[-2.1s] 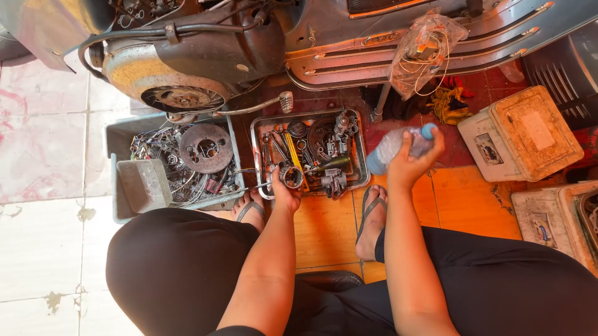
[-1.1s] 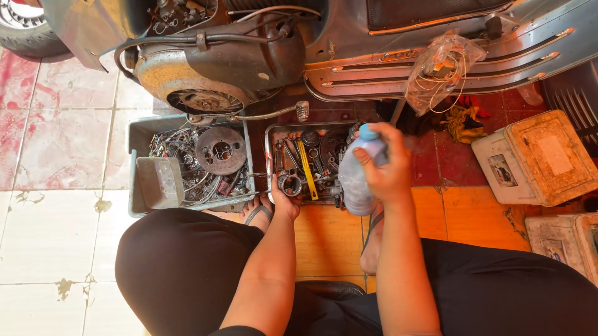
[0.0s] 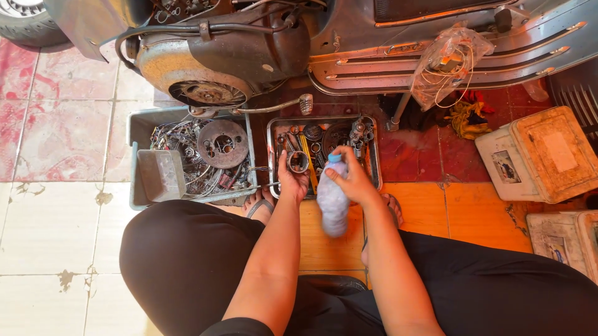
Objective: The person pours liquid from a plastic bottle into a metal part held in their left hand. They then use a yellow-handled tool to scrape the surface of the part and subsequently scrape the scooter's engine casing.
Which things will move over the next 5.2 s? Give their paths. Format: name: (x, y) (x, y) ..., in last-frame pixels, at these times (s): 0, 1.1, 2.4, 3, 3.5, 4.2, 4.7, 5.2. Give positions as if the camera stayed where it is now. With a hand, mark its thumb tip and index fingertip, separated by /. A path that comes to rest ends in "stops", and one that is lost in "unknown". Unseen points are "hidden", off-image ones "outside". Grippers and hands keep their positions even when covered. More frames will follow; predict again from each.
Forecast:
clear plastic bottle with blue cap: (333, 196) (320, 209) (324, 211) (322, 210) (318, 211) (320, 211) (325, 211) (326, 210)
left hand: (285, 148)/(294, 154) (299, 150)/(297, 150) (293, 152)/(303, 157) (290, 153)/(300, 157) (286, 154)/(301, 161) (289, 156)/(298, 161) (295, 159)/(302, 161) (295, 159)/(303, 161)
right hand: (326, 171)/(334, 154) (299, 182)/(307, 187) (304, 186)/(311, 192) (306, 185)/(311, 189) (304, 208)/(311, 187) (299, 202)/(309, 191) (302, 193)/(315, 197) (307, 189)/(317, 196)

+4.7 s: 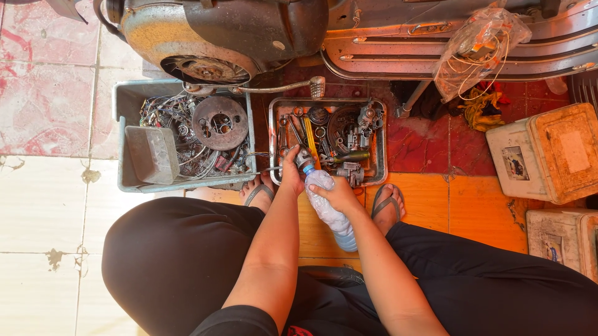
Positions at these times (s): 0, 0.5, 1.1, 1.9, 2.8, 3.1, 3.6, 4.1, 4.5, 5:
clear plastic bottle with blue cap: (330, 206) (331, 205) (330, 207) (325, 208) (325, 205) (330, 206) (336, 210) (335, 212) (337, 213) (341, 213)
right hand: (307, 186)/(320, 191) (312, 181)/(322, 189) (310, 189)/(319, 194) (306, 211)/(315, 201) (311, 208)/(321, 197) (312, 207)/(323, 200) (317, 203)/(329, 201) (319, 206)/(329, 204) (323, 206)/(332, 203) (328, 207)/(338, 203)

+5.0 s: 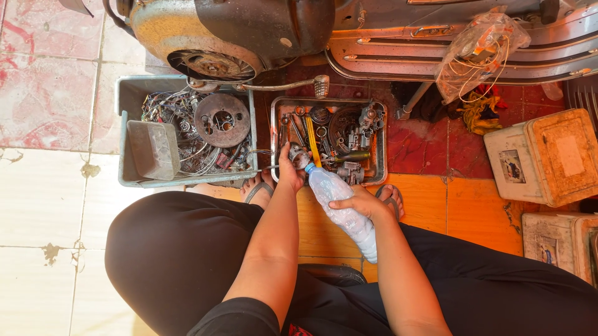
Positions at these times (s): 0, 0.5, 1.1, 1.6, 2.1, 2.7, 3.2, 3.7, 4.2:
clear plastic bottle with blue cap: (342, 211) (340, 213) (342, 214) (357, 198) (439, 160) (433, 166) stops
yellow-handled brush tool: (313, 143) (313, 143) (313, 143) (313, 143) (313, 143) (313, 143) (308, 141) (342, 148) (343, 164)
right hand: (329, 205)/(338, 201) (329, 208)/(338, 205) (337, 209)/(347, 204) (346, 198)/(351, 189) (427, 156)/(441, 160) (415, 164)/(433, 169) (309, 170)/(323, 163) (375, 136)/(375, 138) (350, 139)/(352, 139)

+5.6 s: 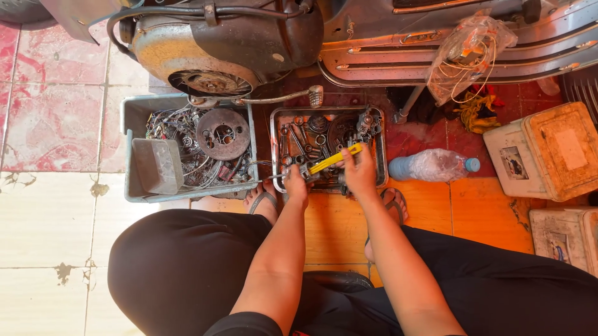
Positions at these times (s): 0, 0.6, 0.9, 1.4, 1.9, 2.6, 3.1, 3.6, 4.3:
small round metal engine part: (301, 172) (305, 171) (304, 173) (304, 171) (304, 172) (307, 168) (310, 173) (311, 176) (316, 184)
yellow-handled brush tool: (335, 160) (334, 163) (334, 162) (334, 162) (337, 161) (347, 151) (342, 158) (331, 164) (340, 165)
left hand: (300, 165)/(300, 170) (302, 164)/(304, 170) (303, 165)/(306, 170) (303, 164)/(305, 170) (307, 163)/(308, 167) (300, 158)/(303, 165) (301, 161)/(308, 165) (310, 167)/(315, 173) (316, 174)/(323, 184)
right hand: (344, 154)/(347, 152) (342, 155)/(345, 156) (342, 155)/(345, 158) (341, 153)/(345, 156) (344, 153)/(347, 154) (366, 145)/(368, 147) (355, 148)/(357, 150) (335, 156)/(336, 159) (341, 155)/(340, 158)

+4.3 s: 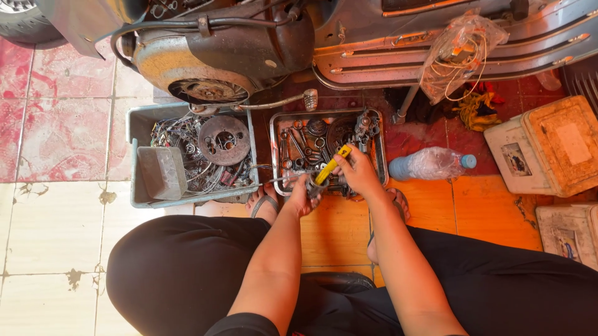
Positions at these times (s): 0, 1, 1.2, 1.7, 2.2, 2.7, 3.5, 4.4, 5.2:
small round metal engine part: (313, 185) (301, 168) (300, 166) (300, 164) (301, 172) (301, 176) (300, 174) (300, 175) (306, 176)
yellow-handled brush tool: (333, 164) (333, 151) (324, 152) (310, 165) (324, 166) (329, 170) (333, 169) (334, 174) (322, 184)
left hand: (313, 175)/(320, 185) (286, 152)/(299, 154) (277, 153)/(295, 152) (291, 154)/(298, 156) (296, 162)/(293, 166) (294, 167)/(291, 170) (292, 170)/(294, 173) (296, 168)/(292, 168) (301, 167)/(302, 171)
right hand: (334, 155)/(334, 158) (347, 135)/(347, 141) (335, 140)/(336, 143) (308, 165)/(313, 167) (327, 161)/(330, 166) (334, 165)/(335, 167) (339, 163)/(341, 165) (355, 162)/(361, 140) (337, 198)/(329, 186)

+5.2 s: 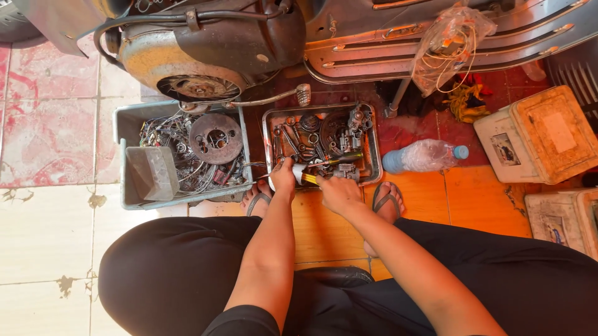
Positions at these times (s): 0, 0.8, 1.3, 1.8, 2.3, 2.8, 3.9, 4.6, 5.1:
small round metal engine part: (296, 172) (296, 174) (300, 174) (297, 165) (294, 160) (302, 164) (301, 163) (306, 164) (295, 167)
yellow-handled brush tool: (313, 179) (312, 181) (316, 181) (321, 171) (315, 152) (316, 155) (310, 159) (313, 155) (309, 163)
left hand: (291, 163)/(293, 167) (292, 165)/(290, 168) (298, 164)/(297, 168) (289, 158)/(289, 165) (281, 147)/(295, 155) (291, 147)/(305, 158) (288, 155)/(289, 157) (297, 152)/(290, 156) (278, 150)/(274, 162)
right hand: (328, 193)/(320, 181) (321, 185)/(319, 184) (325, 185)/(322, 183) (328, 177)/(325, 173) (330, 165)/(328, 160) (325, 169)/(326, 167) (320, 171)/(319, 165) (317, 168)/(317, 160) (320, 176)/(314, 169)

